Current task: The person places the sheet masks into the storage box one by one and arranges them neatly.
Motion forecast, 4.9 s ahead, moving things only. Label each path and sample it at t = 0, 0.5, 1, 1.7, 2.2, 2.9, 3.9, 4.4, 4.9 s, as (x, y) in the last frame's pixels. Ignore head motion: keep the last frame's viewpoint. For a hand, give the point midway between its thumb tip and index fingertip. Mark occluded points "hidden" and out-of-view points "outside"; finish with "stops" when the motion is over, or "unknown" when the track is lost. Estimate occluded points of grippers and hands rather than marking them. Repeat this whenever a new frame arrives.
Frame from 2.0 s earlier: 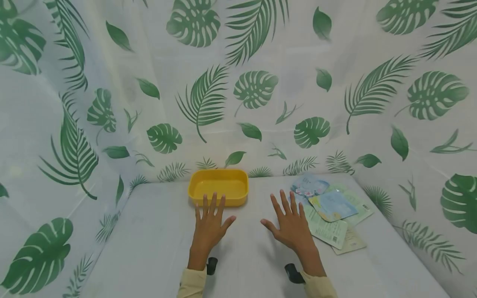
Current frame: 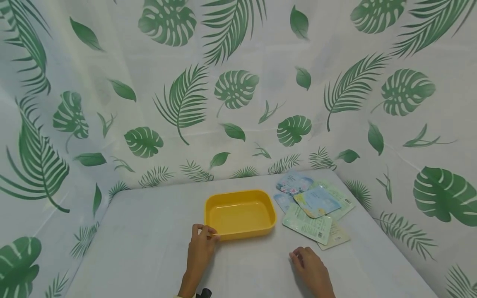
pale green sheet mask packet: (307, 224) (307, 224) (307, 224) (306, 223) (309, 228) (306, 215) (244, 213) (232, 215) (231, 218)
left hand: (226, 234) (222, 219) stops
right hand: (300, 256) (300, 256) (326, 233) (334, 233) (338, 239) (335, 222) (265, 209) (258, 215) (258, 219)

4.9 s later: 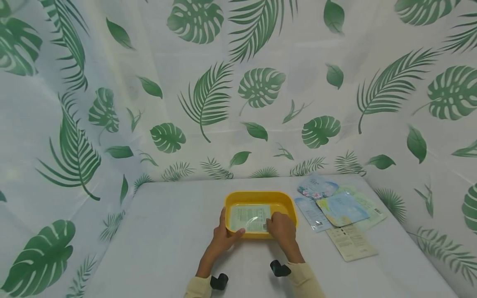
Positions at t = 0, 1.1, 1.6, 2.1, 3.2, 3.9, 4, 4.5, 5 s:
right hand: (277, 222) (279, 218) (278, 216) (279, 214) (343, 223) (343, 227) (342, 227) (347, 229) (351, 228)

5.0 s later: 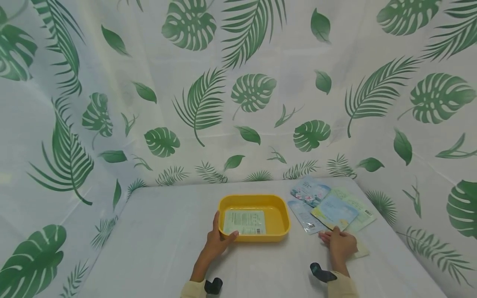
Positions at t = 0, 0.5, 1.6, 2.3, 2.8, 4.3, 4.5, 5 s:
blue and yellow sheet mask packet: (335, 213) (337, 215) (334, 217) (321, 210) (303, 203) (255, 216) (253, 216) (250, 218)
right hand: (343, 229) (354, 232) (357, 232) (352, 225) (331, 210) (281, 203) (279, 203) (274, 205)

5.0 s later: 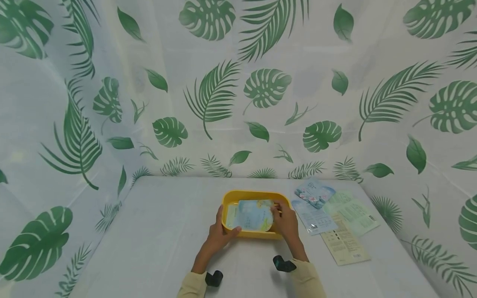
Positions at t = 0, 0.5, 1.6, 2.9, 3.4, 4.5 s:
blue and yellow sheet mask packet: (255, 215) (252, 215) (249, 217) stops
right hand: (280, 204) (278, 205) (281, 213) (275, 211) stops

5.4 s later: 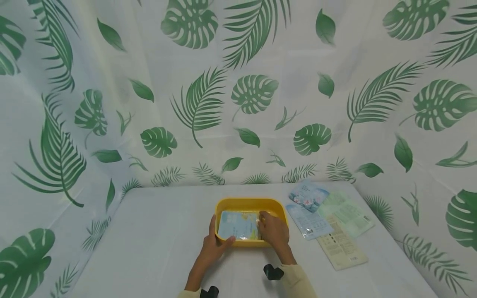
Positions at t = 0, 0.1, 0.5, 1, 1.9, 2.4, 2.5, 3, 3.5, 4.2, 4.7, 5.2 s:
right hand: (268, 217) (267, 217) (268, 216) (269, 216) (294, 217) (331, 227) (333, 229) (334, 232) (338, 230) (344, 228) (338, 229) (334, 229)

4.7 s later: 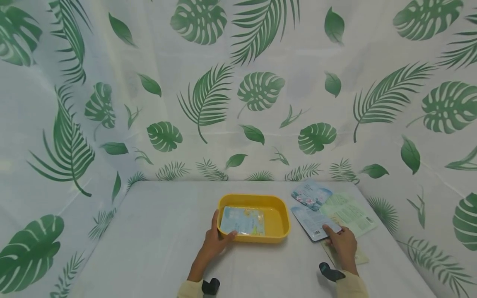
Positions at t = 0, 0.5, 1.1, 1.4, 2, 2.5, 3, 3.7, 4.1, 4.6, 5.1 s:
pale blue sheet mask packet: (315, 223) (313, 225) (317, 229) (317, 234) (318, 227) (316, 225) (319, 224) (321, 210) (300, 201) (266, 208) (255, 214)
right hand: (340, 229) (336, 229) (342, 229) (343, 228) (348, 224) (343, 228) (346, 228) (345, 216) (322, 207) (290, 205) (276, 210)

